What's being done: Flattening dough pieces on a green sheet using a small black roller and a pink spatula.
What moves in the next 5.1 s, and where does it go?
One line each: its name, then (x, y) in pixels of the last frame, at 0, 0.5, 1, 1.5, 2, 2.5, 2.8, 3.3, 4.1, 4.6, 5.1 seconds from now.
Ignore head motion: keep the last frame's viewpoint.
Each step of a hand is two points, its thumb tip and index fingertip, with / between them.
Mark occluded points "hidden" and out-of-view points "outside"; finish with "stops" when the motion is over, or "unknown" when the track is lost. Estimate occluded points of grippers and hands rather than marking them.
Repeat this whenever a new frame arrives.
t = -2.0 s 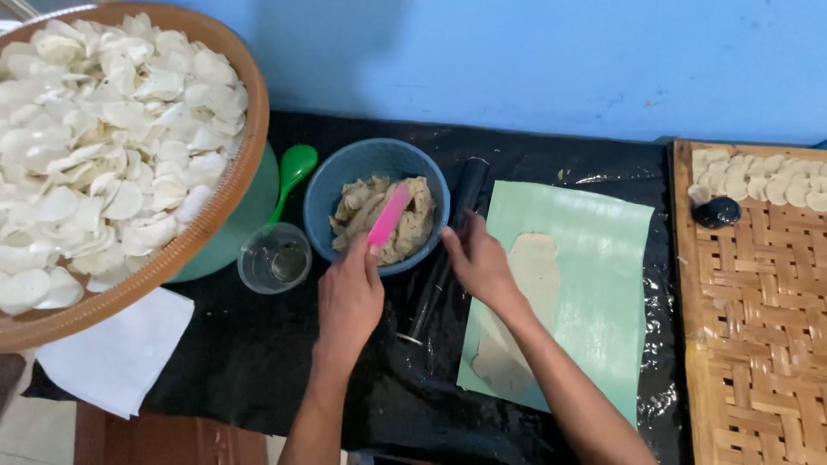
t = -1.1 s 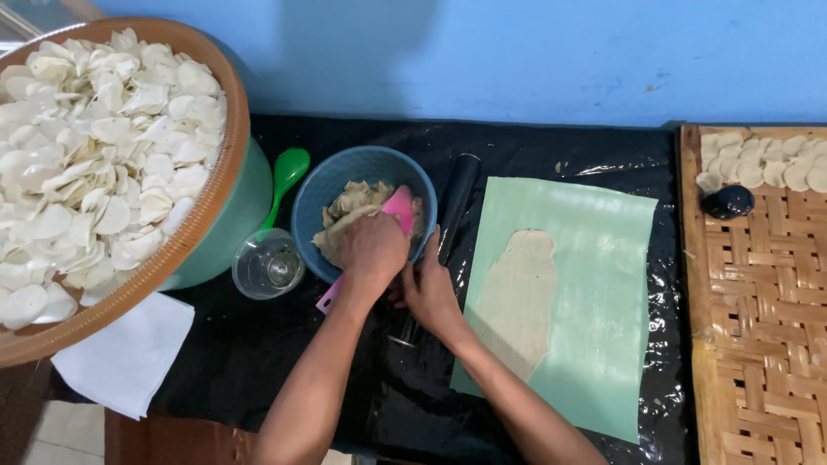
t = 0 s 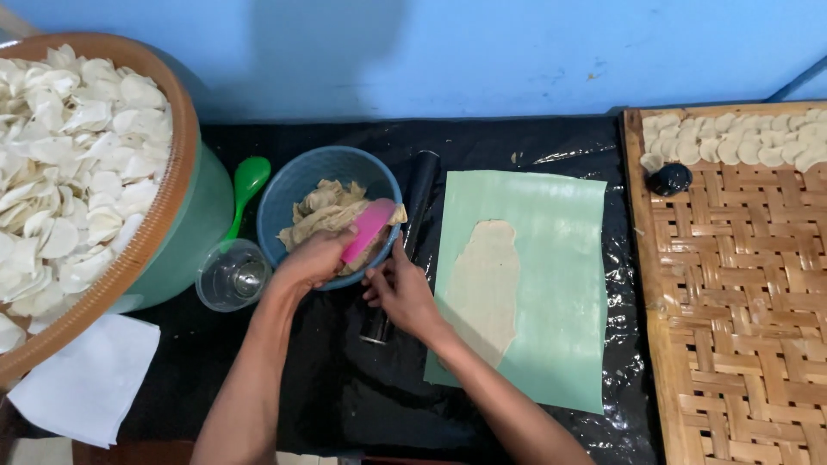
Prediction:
pink spatula: (360, 239) (358, 250) (347, 269) (451, 322) (442, 296) (448, 305) (467, 309) (481, 312) (466, 296) (454, 267) (449, 255)
green sheet: (519, 284) (519, 284) (519, 284) (520, 303) (523, 300) (515, 291) stops
flattened dough piece: (482, 292) (482, 292) (482, 292) (490, 322) stops
small dough lump: (397, 214) (383, 224) (388, 237) (487, 290) (465, 258) (474, 271) (494, 280) (512, 286) (520, 292) stops
left hand: (354, 226)/(357, 258) (357, 243)/(350, 255) (351, 252)/(340, 287) (448, 316)/(443, 333) (440, 302)/(440, 301) (448, 310)/(443, 316) (466, 316)/(458, 323) (477, 327)/(471, 321) (457, 325)/(457, 289) (447, 296)/(443, 262) (446, 291)/(440, 254)
right hand: (371, 272)/(399, 230) (372, 275)/(392, 234) (379, 294)/(394, 254) (573, 388)/(578, 373) (567, 396)/(607, 377) (552, 396)/(586, 376) (550, 392)/(584, 374) (548, 390)/(582, 372) (548, 395)/(580, 375) (545, 398)/(586, 388) (547, 405)/(582, 390)

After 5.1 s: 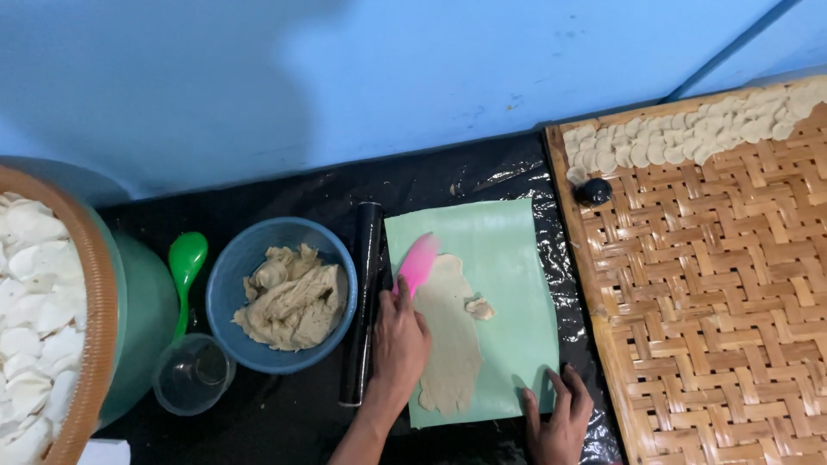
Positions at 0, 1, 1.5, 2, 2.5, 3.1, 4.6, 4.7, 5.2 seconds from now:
pink spatula: (410, 278) (372, 304) stops
black roller: (360, 304) (381, 296) (461, 301) (479, 299) (483, 299) (478, 307) (478, 345) (480, 351) (489, 315)
left hand: (413, 312)/(400, 276) (401, 333)/(360, 294) (443, 334)/(430, 293) (465, 317)/(462, 281) (465, 315)/(454, 276) (448, 324)/(404, 282) (448, 357)/(436, 336) (450, 359)/(441, 334) (468, 330)/(446, 296)
right hand: (526, 391)/(553, 372) (536, 371)/(530, 339) (555, 242)/(560, 216) (507, 262)/(523, 270) (517, 274)/(524, 258) (517, 278)/(522, 266) (517, 355)/(530, 323) (513, 362)/(532, 329) (513, 311)/(519, 275)

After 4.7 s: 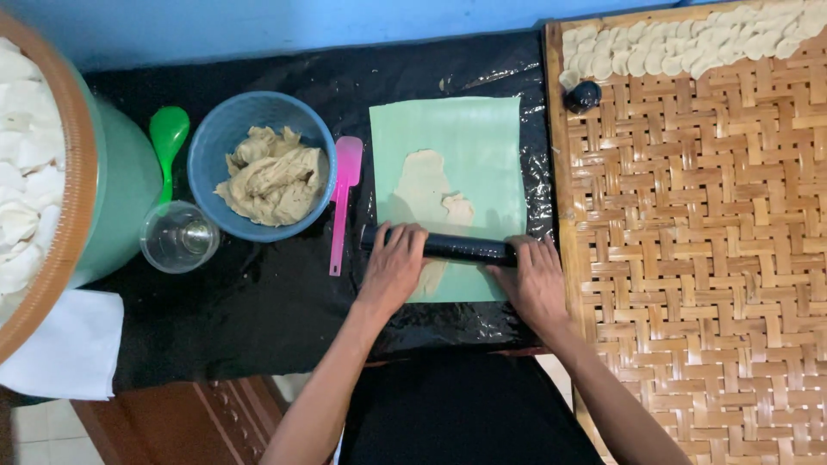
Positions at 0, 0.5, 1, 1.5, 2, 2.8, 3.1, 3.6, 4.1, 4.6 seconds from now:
black roller: (455, 248) (468, 218) (469, 189) (464, 192) (461, 213) (467, 210) (468, 194) (470, 166) (474, 173) (472, 190)
left hand: (428, 259)/(422, 234) (449, 233)/(431, 199) (446, 148)/(413, 115) (448, 188)/(436, 174) (442, 228)/(433, 199) (440, 224)/(439, 198) (457, 186)/(435, 152) (452, 127)/(432, 98) (451, 194)/(444, 160) (448, 174)/(430, 137)
right hand: (489, 268)/(512, 239) (495, 220)/(506, 185) (496, 135)/(507, 100) (493, 130)/(508, 102) (498, 184)/(522, 156) (493, 210)/(512, 184) (494, 172)/(507, 142) (506, 104)/(524, 83) (498, 129)/(518, 103) (499, 171)/(521, 136)

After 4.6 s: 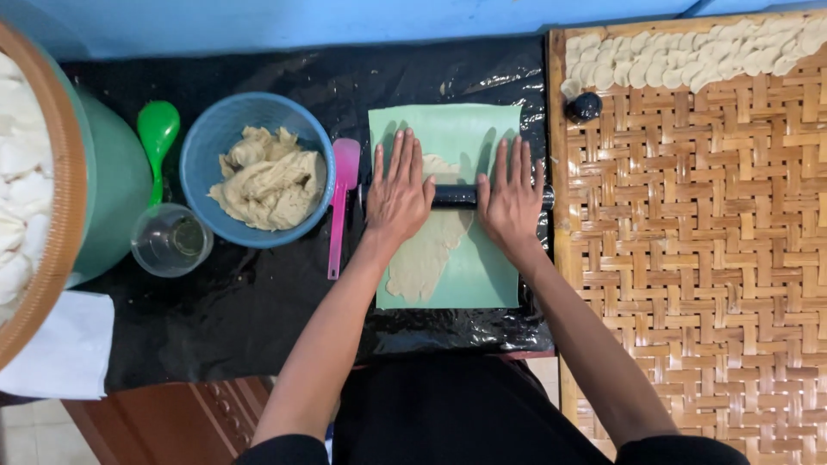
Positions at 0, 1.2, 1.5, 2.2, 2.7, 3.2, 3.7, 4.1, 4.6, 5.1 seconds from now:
black roller: (456, 195) (459, 251) (458, 226) (463, 239) (466, 272) (456, 218) (459, 234) (457, 228) (464, 269) (442, 231)
green sheet: (447, 208) (447, 208) (447, 208) (447, 208) (447, 208) (440, 181) (444, 181) stops
flattened dough piece: (435, 230) (435, 230) (435, 230) (435, 230) (435, 230) (426, 205) (431, 205) (431, 205) (431, 205) (429, 197)
left hand: (432, 178)/(414, 139) (429, 270)/(424, 242) (440, 223)/(414, 186) (441, 250)/(420, 214) (420, 290)/(431, 255) (406, 245)/(407, 212) (437, 231)/(411, 193) (428, 213)/(409, 175) (424, 291)/(423, 263) (396, 267)/(388, 237)
right hand: (484, 176)/(507, 140) (483, 260)/(494, 234) (481, 214)/(492, 182) (486, 240)/(507, 205) (480, 296)/(511, 255) (462, 281)/(467, 261) (470, 216)/(481, 181) (471, 202)/(489, 168) (479, 281)/(491, 245) (441, 289)/(449, 254)

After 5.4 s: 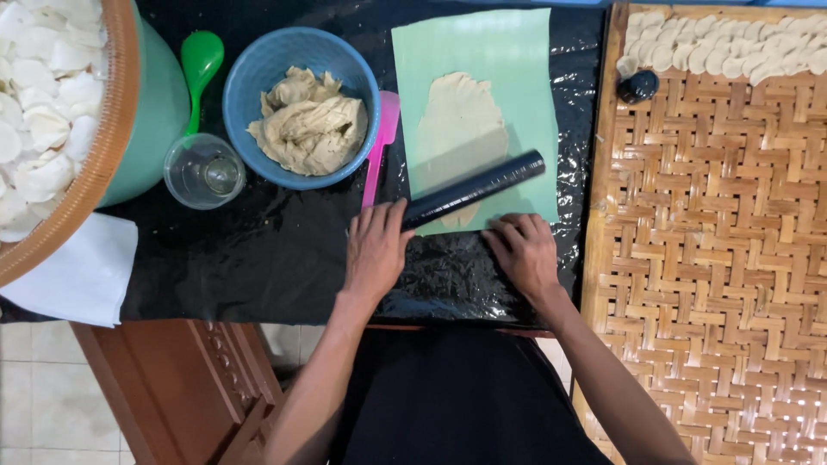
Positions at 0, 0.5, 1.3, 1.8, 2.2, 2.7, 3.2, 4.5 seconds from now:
black roller: (457, 195) (469, 225) (465, 222) (470, 212) (471, 187) (469, 159) (467, 188) (470, 158)
green sheet: (478, 123) (475, 116) (475, 116) (475, 116) (475, 116) (475, 116) (472, 119) (471, 189)
flattened dough piece: (463, 147) (458, 143) (458, 143) (458, 143) (458, 143) (458, 143) (454, 147) (450, 208)
left hand: (411, 232)/(402, 200) (436, 240)/(421, 204) (436, 235)/(412, 196) (432, 235)/(427, 204) (441, 170)/(415, 132) (435, 113)/(422, 99) (434, 210)/(426, 179) (451, 157)/(432, 118)
right hand: (492, 231)/(494, 221) (467, 229)/(483, 187) (468, 222)/(493, 182) (475, 222)/(491, 187) (477, 156)/(490, 119) (495, 85)/(518, 58) (496, 236)/(491, 214) (489, 153)/(501, 119)

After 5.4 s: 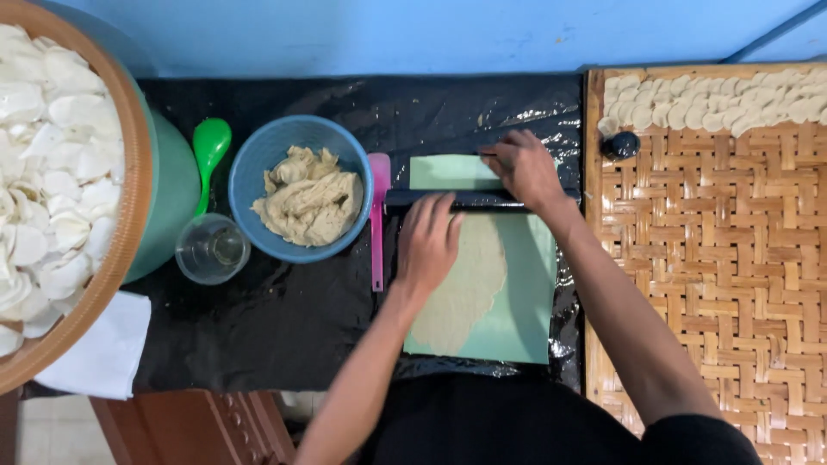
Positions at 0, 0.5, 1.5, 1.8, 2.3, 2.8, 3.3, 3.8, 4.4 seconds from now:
pink spatula: (377, 211) (390, 210) (318, 212) (347, 195) (351, 189) (363, 191) (352, 192) (361, 193) (350, 199)
left hand: (459, 218)/(448, 200) (382, 248)/(369, 229) (312, 241)/(304, 227) (339, 207)/(325, 194) (341, 212)/(341, 218) (358, 199)/(353, 207) (348, 199)/(345, 207) (356, 210)/(352, 206) (345, 208)/(340, 217)
right hand: (485, 162)/(483, 156) (495, 213)/(494, 183) (382, 173)/(392, 172) (390, 179)/(397, 180) (385, 201)/(401, 167) (381, 209)/(388, 172) (384, 206)/(400, 171) (384, 209)/(391, 177) (386, 205)/(399, 174)

